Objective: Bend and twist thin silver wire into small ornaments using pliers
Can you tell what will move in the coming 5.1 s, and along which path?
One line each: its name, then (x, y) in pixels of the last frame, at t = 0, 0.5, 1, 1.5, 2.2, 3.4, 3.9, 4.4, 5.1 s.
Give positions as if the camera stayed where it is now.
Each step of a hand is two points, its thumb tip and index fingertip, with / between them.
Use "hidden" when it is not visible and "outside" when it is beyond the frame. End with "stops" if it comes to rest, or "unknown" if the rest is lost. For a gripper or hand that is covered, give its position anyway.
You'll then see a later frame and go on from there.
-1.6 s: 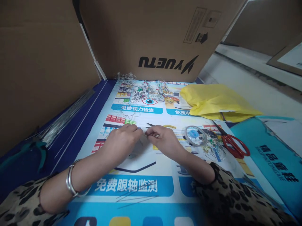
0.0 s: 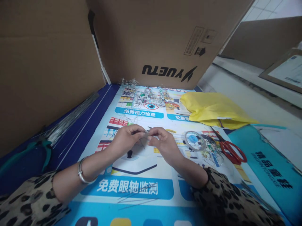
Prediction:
thin silver wire piece: (147, 134) (147, 134) (147, 134) (149, 133) (158, 128) (158, 135) stops
thin silver wire piece: hidden hidden hidden hidden hidden hidden (143, 155) (146, 152) (150, 145)
left hand: (145, 134)/(146, 134) (147, 134)/(146, 134) (148, 133)/(147, 134) (148, 134)/(146, 134) (152, 130)/(154, 131) unknown
right hand: (149, 138)/(149, 135) (148, 137)/(150, 135) (149, 137)/(150, 134) (152, 133)/(151, 131) (166, 125)/(163, 120) (141, 194)/(142, 190) (152, 172)/(150, 173) (155, 160)/(153, 163) (158, 152)/(154, 155)

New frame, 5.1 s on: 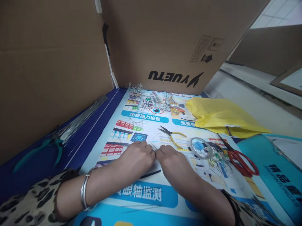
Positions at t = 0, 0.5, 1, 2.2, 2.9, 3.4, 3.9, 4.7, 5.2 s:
thin silver wire piece: (155, 149) (155, 149) (155, 148) (153, 145) (153, 142) (153, 143) (154, 141) (154, 142) (158, 141)
left hand: (148, 156)/(148, 160) (145, 155)/(147, 158) (143, 149)/(146, 153) (149, 147)/(153, 149) (154, 144)/(154, 145) (155, 143)/(154, 142) (156, 143)/(155, 142) (156, 143)/(155, 142) (150, 146)/(151, 145)
right hand: (163, 157)/(159, 160) (161, 155)/(157, 157) (160, 150)/(156, 153) (161, 153)/(157, 149) (157, 152)/(156, 144) (156, 150)/(157, 144) (156, 149)/(158, 144) (159, 145)/(157, 143) (167, 144)/(166, 146)

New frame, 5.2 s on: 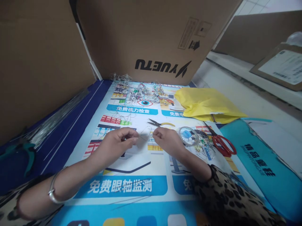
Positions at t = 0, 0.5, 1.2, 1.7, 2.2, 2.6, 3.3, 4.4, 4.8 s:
thin silver wire piece: hidden hidden (133, 161) (129, 168) (134, 173) (137, 174) (139, 166) (139, 158) (139, 156)
left hand: (137, 140)/(138, 139) (131, 194)/(135, 191) (116, 167)/(123, 175) (108, 175)/(115, 183) (109, 176)/(116, 183) (112, 179)/(117, 190) unknown
right hand: (156, 136)/(155, 137) (160, 129)/(158, 125) (150, 159)/(151, 162) (144, 185)/(143, 189) (148, 181)/(147, 185) (152, 180)/(152, 185) (142, 170)/(144, 175) (146, 164)/(143, 166) (147, 161)/(144, 163)

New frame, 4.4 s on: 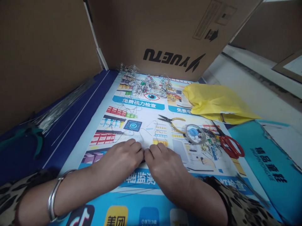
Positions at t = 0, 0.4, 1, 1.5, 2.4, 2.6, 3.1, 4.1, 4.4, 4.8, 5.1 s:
thin silver wire piece: (144, 151) (144, 150) (144, 148) (145, 143) (146, 141) (146, 141) (146, 141) (146, 142) (146, 143) (146, 145) (155, 130)
left hand: (137, 158)/(137, 161) (136, 157)/(138, 159) (136, 155)/(139, 156) (135, 146)/(137, 152) (139, 146)/(145, 146) (142, 145)/(145, 145) (143, 144)/(144, 145) (146, 142)/(144, 145) (146, 142)/(144, 145) (146, 143)/(143, 146) (146, 143)/(146, 140)
right hand: (152, 158)/(148, 159) (152, 155)/(149, 157) (151, 153)/(148, 154) (154, 148)/(147, 147) (157, 150)/(149, 145) (155, 151)/(148, 143) (151, 150)/(149, 141) (149, 148)/(148, 139) (149, 149)/(147, 140) (147, 150)/(146, 142) (160, 133)/(159, 127)

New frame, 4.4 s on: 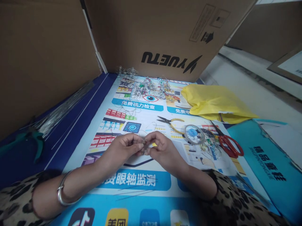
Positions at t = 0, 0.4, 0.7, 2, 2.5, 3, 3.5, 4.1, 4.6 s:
thin silver wire piece: (145, 144) (145, 147) (154, 132) hidden hidden hidden hidden hidden hidden
thin silver wire piece: hidden hidden hidden (141, 169) (138, 170) (142, 171) (145, 165) (141, 164) (142, 161)
left hand: (145, 143)/(144, 147) (145, 145)/(143, 148) (145, 145)/(145, 141) (129, 175)/(129, 183) (128, 175)/(128, 184) (135, 176)/(131, 182) (131, 170)/(138, 177) (129, 167)/(134, 175) (128, 164)/(137, 167)
right hand: (148, 151)/(146, 142) (146, 152)/(146, 143) (159, 135)/(158, 129) (156, 175)/(156, 178) (155, 182)/(153, 188) (153, 178)/(152, 179) (149, 172)/(149, 173) (152, 173)/(148, 173) (149, 169)/(147, 170)

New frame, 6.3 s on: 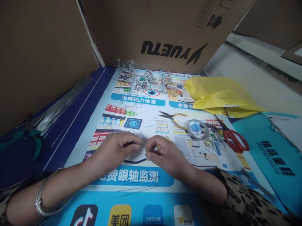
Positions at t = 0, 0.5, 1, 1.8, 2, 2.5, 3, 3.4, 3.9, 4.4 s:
thin silver wire piece: (143, 144) (145, 144) (146, 145) (150, 149) (156, 143) (173, 127) (159, 110) (157, 112) (156, 116) (156, 116)
thin silver wire piece: hidden hidden hidden hidden hidden hidden hidden (152, 178) (139, 141) (140, 144)
left hand: (139, 146)/(142, 147) (144, 145)/(144, 146) (146, 145)/(144, 145) (148, 148)/(146, 150) (149, 151)/(147, 145) (150, 162)/(149, 165) (148, 176)/(152, 182) (149, 182)/(151, 189) (136, 144)/(136, 147) (138, 147)/(138, 149)
right hand: (147, 154)/(148, 151) (145, 151)/(150, 149) (146, 152)/(150, 149) (149, 154)/(152, 152) (158, 148)/(160, 145) (176, 133)/(177, 131) (163, 110)/(163, 108) (162, 112)/(162, 108) (153, 183)/(151, 171) (152, 186)/(154, 188)

